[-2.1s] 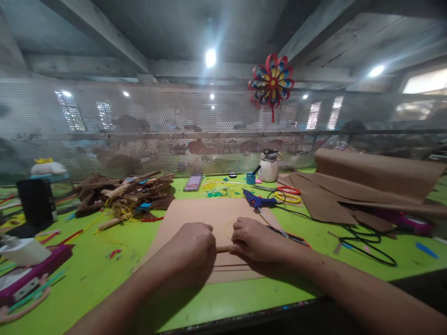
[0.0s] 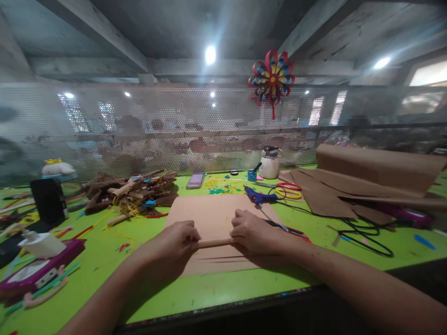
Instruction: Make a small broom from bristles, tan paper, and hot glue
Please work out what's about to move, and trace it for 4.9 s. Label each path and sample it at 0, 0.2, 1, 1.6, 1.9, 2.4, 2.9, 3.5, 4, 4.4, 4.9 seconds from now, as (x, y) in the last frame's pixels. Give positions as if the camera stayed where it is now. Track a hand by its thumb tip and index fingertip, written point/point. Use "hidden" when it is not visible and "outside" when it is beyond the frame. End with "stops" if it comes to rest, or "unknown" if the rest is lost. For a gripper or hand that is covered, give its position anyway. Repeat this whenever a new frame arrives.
small broom with tan paper handle and yellow string: (218, 243) (219, 242) (229, 240) (231, 241) (231, 240) (231, 241) (231, 239) (230, 236) (231, 227) (223, 208) (214, 195)
left hand: (198, 244)/(195, 251) (199, 244)/(198, 248) (208, 243)/(210, 249) (219, 241)/(216, 248) (217, 239)/(217, 249) (218, 239)/(217, 250) (219, 241)/(217, 242) (220, 239)/(220, 239) (222, 232)/(225, 232) (218, 214)/(215, 221) (213, 200)/(218, 203)
right hand: (231, 240)/(240, 246) (231, 240)/(240, 247) (239, 239)/(247, 245) (241, 238)/(249, 245) (241, 234)/(245, 240) (242, 238)/(250, 247) (240, 238)/(245, 244) (243, 236)/(243, 237) (241, 226)/(238, 229) (253, 175)/(251, 177) (227, 203)/(229, 213)

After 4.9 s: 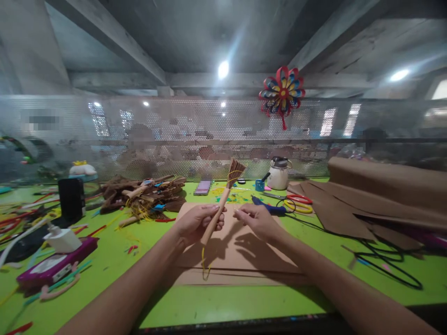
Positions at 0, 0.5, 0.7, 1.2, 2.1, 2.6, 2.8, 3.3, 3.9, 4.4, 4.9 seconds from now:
small broom with tan paper handle and yellow string: (222, 203) (217, 197) (219, 198) (225, 187) (239, 201) (239, 200) (229, 195) (234, 199) (220, 191) (208, 189) (203, 191)
left hand: (222, 208)/(226, 212) (220, 204)/(224, 209) (224, 204)/(224, 207) (226, 199)/(221, 203) (236, 215)/(234, 221) (234, 213)/(230, 222) (225, 209)/(223, 212) (224, 212)/(226, 211) (217, 205)/(217, 204) (213, 201)/(209, 201) (206, 195)/(211, 200)
right hand: (235, 212)/(236, 222) (223, 225)/(222, 239) (218, 232)/(222, 242) (256, 190)/(255, 193) (266, 190)/(266, 190) (278, 184)/(279, 188) (281, 182)/(275, 184) (312, 148)/(309, 156) (271, 225)/(276, 240) (221, 293)/(237, 305) unknown

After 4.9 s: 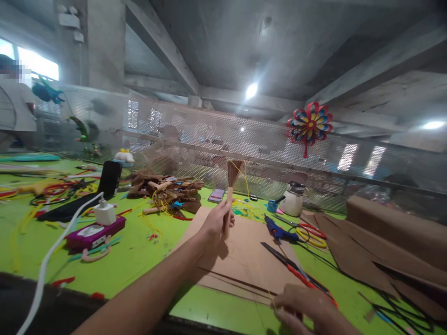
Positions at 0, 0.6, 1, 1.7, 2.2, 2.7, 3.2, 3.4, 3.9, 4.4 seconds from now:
small broom with tan paper handle and yellow string: (230, 197) (241, 199) (231, 197) (229, 200) (224, 198) (228, 191) (221, 195) (225, 208) (251, 238) (234, 236)
left hand: (233, 201)/(234, 207) (244, 209)/(242, 210) (239, 206)/(236, 204) (233, 205)/(235, 205) (230, 204)/(231, 202) (237, 201)/(234, 200) (234, 202)/(232, 205) (236, 209)/(238, 213) (259, 225)/(262, 219) (254, 253)/(252, 255)

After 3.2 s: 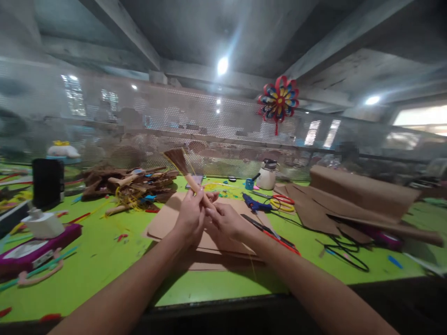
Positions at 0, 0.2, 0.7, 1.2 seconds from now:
small broom with tan paper handle and yellow string: (192, 183) (199, 195) (227, 219) (210, 221)
left hand: (207, 189)/(205, 191) (211, 195)/(213, 198) (232, 206)/(235, 200) (230, 233)/(229, 235)
right hand: (207, 210)/(210, 219) (220, 217)/(222, 223) (247, 229)/(254, 236) (246, 231)/(252, 240)

